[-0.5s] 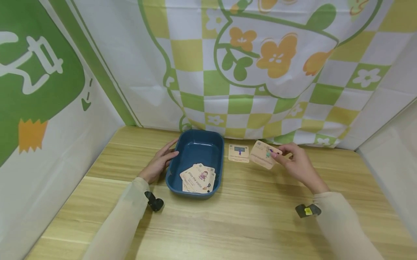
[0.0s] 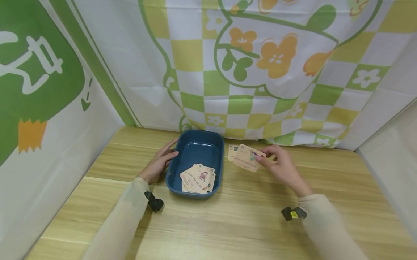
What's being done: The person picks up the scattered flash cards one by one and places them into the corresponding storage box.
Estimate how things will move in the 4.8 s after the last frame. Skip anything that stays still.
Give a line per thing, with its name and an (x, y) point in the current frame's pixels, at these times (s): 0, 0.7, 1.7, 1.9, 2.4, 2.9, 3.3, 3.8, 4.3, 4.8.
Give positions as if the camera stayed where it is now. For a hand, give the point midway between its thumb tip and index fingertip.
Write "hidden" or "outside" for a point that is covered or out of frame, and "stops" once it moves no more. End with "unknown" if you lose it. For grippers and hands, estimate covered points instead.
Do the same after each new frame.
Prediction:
beige flash card with teal cartoon figure: (249, 158) (221, 161) (206, 175) (202, 175) (192, 173) stops
beige flash card with blackboard picture: (234, 152) (234, 152) (234, 152) (234, 152) (234, 152) (234, 152) (234, 152) (237, 152) (237, 153) (242, 162)
right hand: (250, 157) (222, 160) (209, 168) (209, 168) (215, 167) (228, 161) (233, 158) (236, 152) (238, 152) (242, 160)

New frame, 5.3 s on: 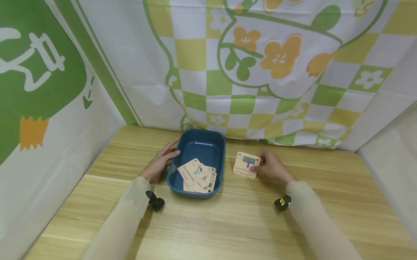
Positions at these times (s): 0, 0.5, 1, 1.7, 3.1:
beige flash card with blackboard picture: (246, 165) (249, 167) (248, 159) (233, 156) (208, 167)
right hand: (247, 164) (250, 165) (251, 158) (237, 156) (210, 166)

